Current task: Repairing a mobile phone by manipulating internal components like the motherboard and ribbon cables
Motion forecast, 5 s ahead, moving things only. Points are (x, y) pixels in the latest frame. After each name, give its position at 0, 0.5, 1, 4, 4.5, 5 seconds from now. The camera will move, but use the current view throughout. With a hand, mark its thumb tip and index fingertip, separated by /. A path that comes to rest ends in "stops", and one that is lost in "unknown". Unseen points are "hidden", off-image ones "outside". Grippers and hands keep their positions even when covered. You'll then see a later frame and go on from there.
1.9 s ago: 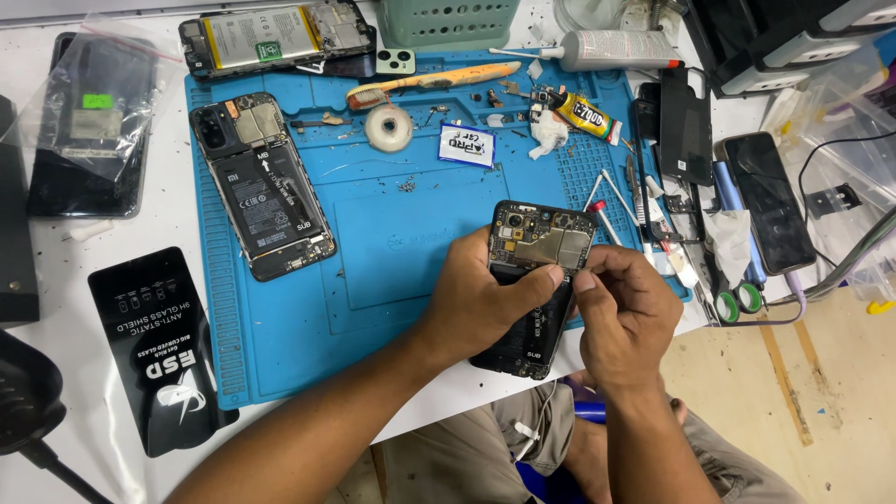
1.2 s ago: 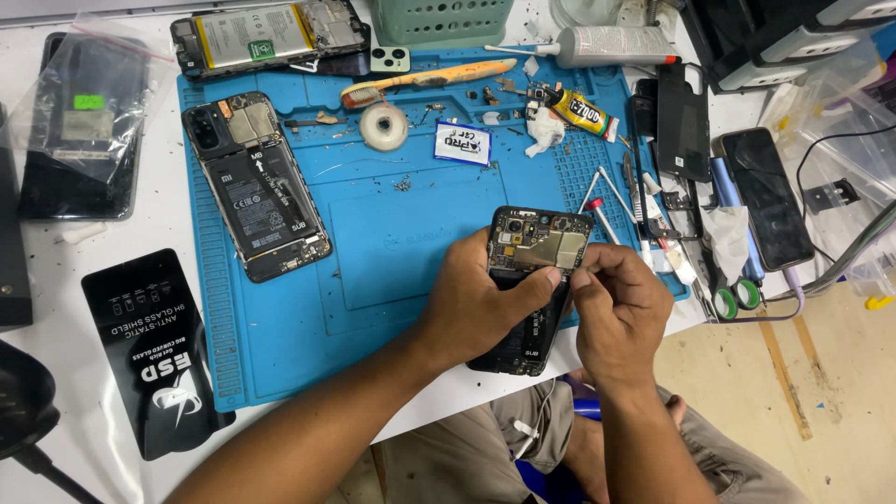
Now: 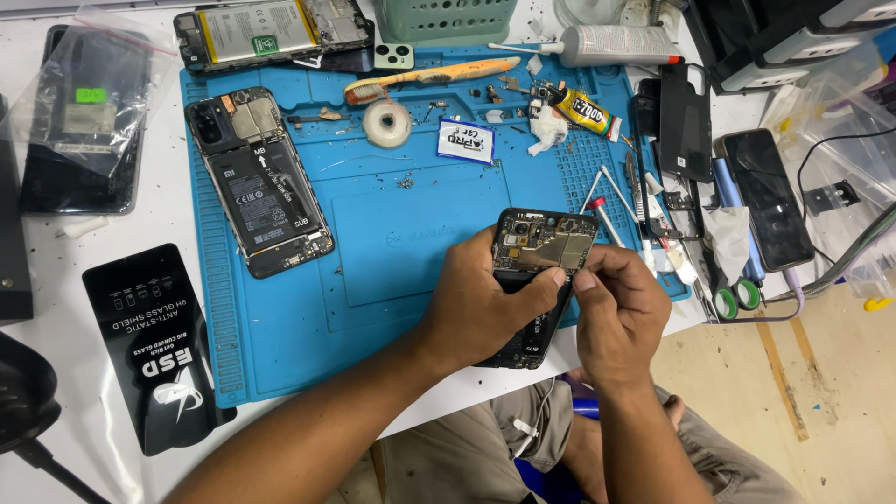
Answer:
opened phone with exposed motherboard and battery: (533, 290) (535, 291) (528, 293) (514, 268) (510, 269) (501, 256)
left hand: (563, 264)/(547, 255) (565, 263)/(545, 257) (562, 269)/(548, 253) (543, 245)/(531, 225) (517, 248)/(522, 222) (494, 236)/(544, 232)

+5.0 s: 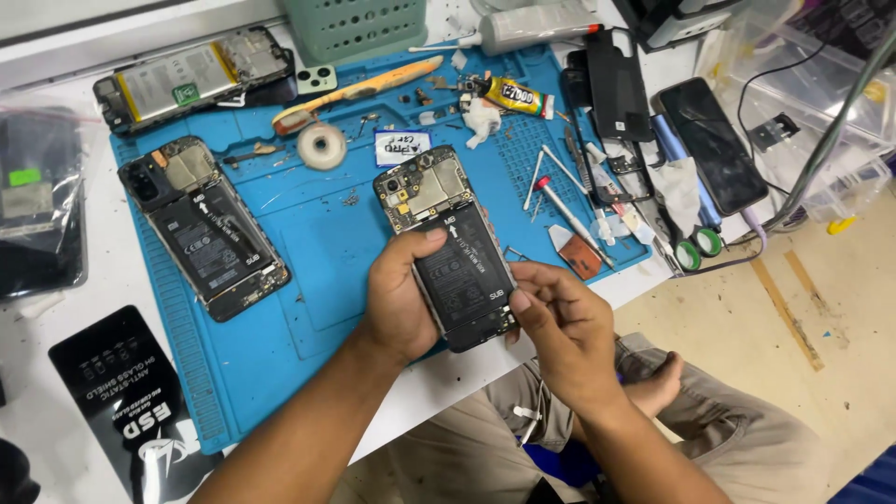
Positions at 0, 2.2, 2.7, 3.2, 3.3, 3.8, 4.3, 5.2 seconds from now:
opened phone with exposed motherboard and battery: (448, 249) (445, 244) (441, 245) (443, 250) (448, 254) (465, 262) (446, 256) (475, 283)
left hand: (436, 231)/(486, 218) (431, 228)/(483, 197) (431, 227)/(482, 198) (424, 229)/(492, 206) (417, 226)/(500, 208) (418, 234)/(518, 226) (419, 229)/(492, 210) (491, 251)/(534, 255)

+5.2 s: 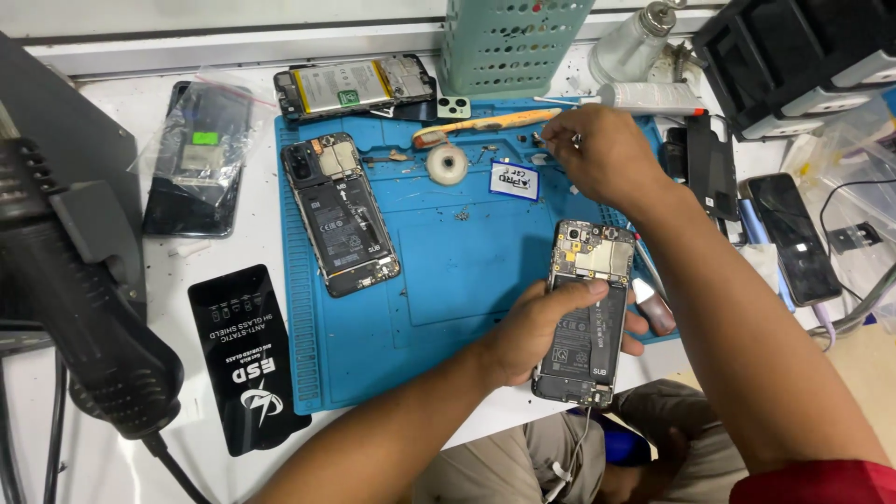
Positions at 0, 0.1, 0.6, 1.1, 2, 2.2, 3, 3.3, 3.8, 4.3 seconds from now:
opened phone with exposed motherboard and battery: (582, 314) (584, 311) (582, 310) (588, 315) (587, 311) (591, 310) (595, 309) (599, 307) (597, 313) (602, 325)
small metal connector bracket: hidden hidden hidden hidden hidden (642, 237) (635, 261) (670, 273) (631, 279) (619, 292)
left hand: (612, 288)/(641, 301) (610, 287)/(638, 300) (602, 277)/(639, 301) (574, 265)/(644, 307) (566, 259)/(637, 294) (563, 253)/(645, 279) (570, 257)/(640, 285) (571, 255)/(647, 275) (573, 262)/(641, 290) (591, 280)/(631, 308)
right hand: (561, 143)/(549, 137) (552, 139)/(539, 129) (536, 137)/(525, 128) (532, 138)/(528, 136) (653, 164)/(654, 165) (657, 237)/(658, 228) (645, 266)/(640, 267) (685, 273)/(690, 277) (645, 285)/(647, 279) (637, 295)/(633, 286)

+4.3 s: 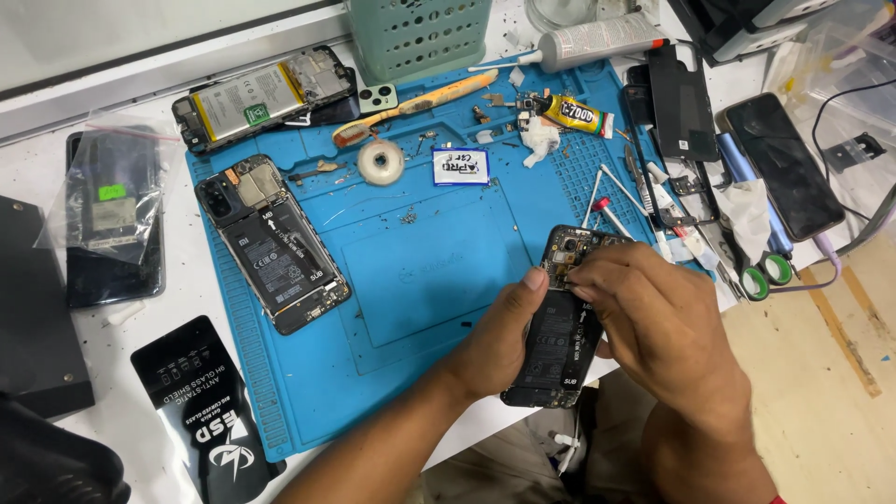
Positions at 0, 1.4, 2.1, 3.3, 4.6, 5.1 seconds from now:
left hand: (542, 272)/(593, 292) (550, 279)/(560, 314) (542, 275)/(561, 306) (536, 285)/(562, 293) (534, 290)/(526, 317) (532, 292)/(517, 321)
right hand: (588, 285)/(583, 275) (567, 280)/(560, 262) (578, 270)/(590, 229) (560, 275)/(556, 262) (559, 290)/(557, 279) (569, 291)/(564, 279)

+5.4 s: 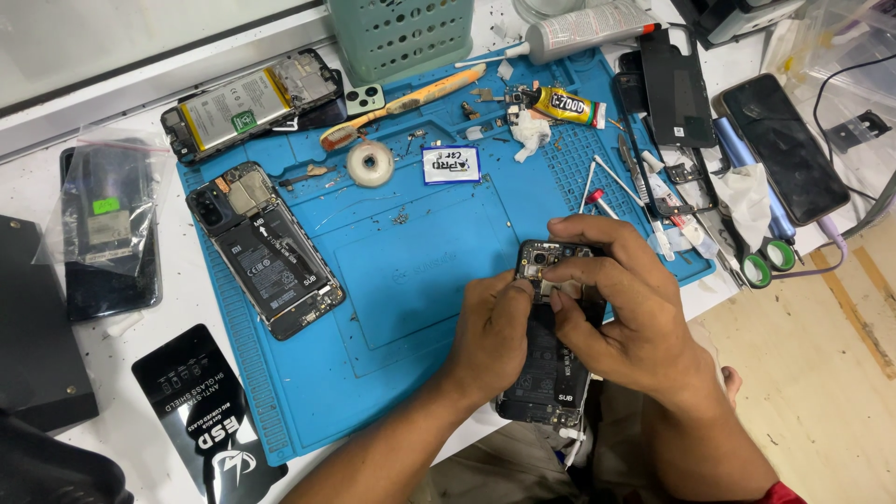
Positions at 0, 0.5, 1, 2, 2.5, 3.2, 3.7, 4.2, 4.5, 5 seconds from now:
small dark camera bracket: hidden hidden hidden hidden (461, 98) (555, 235) (549, 265) (544, 260) (537, 270) hidden
left hand: (525, 287)/(515, 318) (525, 286)/(517, 312) (518, 268)/(547, 287) (528, 253)/(587, 273) (528, 252)/(589, 266) (534, 264)/(606, 280) (543, 275)/(623, 292) (552, 275)/(618, 296) (552, 275)/(610, 303) (547, 268)/(601, 297)
right hand: (560, 288)/(552, 271) (554, 287)/(547, 259) (534, 316)/(539, 233) (473, 104)/(475, 106) (477, 90)/(476, 100) (563, 227)/(556, 238) (562, 269)/(554, 272) (556, 256)/(545, 259) (550, 264)/(542, 262) (547, 263)/(541, 263)

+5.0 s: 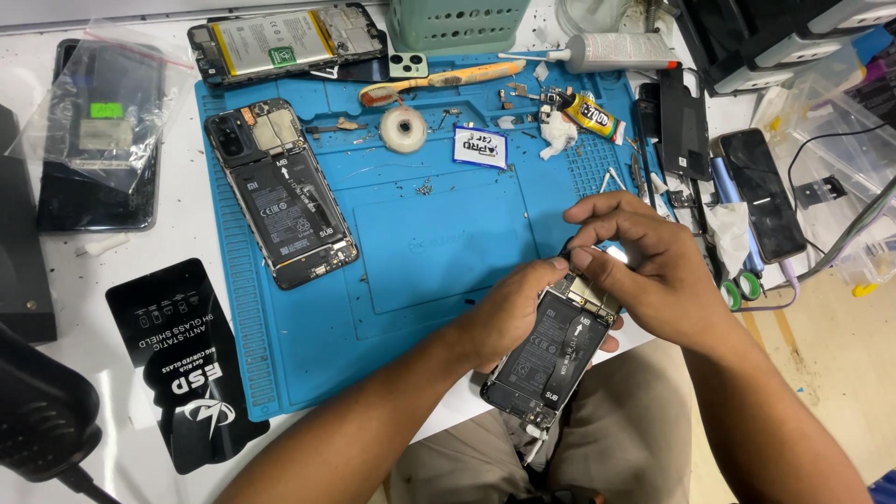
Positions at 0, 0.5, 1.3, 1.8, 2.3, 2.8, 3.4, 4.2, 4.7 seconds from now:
opened phone with exposed motherboard and battery: (556, 337) (557, 337) (557, 337) (562, 336) (543, 346) (562, 333) (553, 303) (563, 301) (561, 303)
left hand: (567, 261)/(611, 297) (569, 264)/(611, 297) (559, 259)/(601, 300) (562, 262)/(590, 288) (495, 283)/(505, 275) (511, 262)/(516, 256) (499, 239)/(529, 236) (517, 240)/(532, 243) (510, 236)/(518, 235)
right hand: (582, 252)/(574, 252) (580, 258)/(563, 250) (583, 272)/(575, 252) (593, 276)/(578, 257) (616, 282)/(601, 269) (638, 283)/(645, 236) (602, 353)/(609, 281) (597, 351)/(602, 287) (605, 349)/(599, 286)

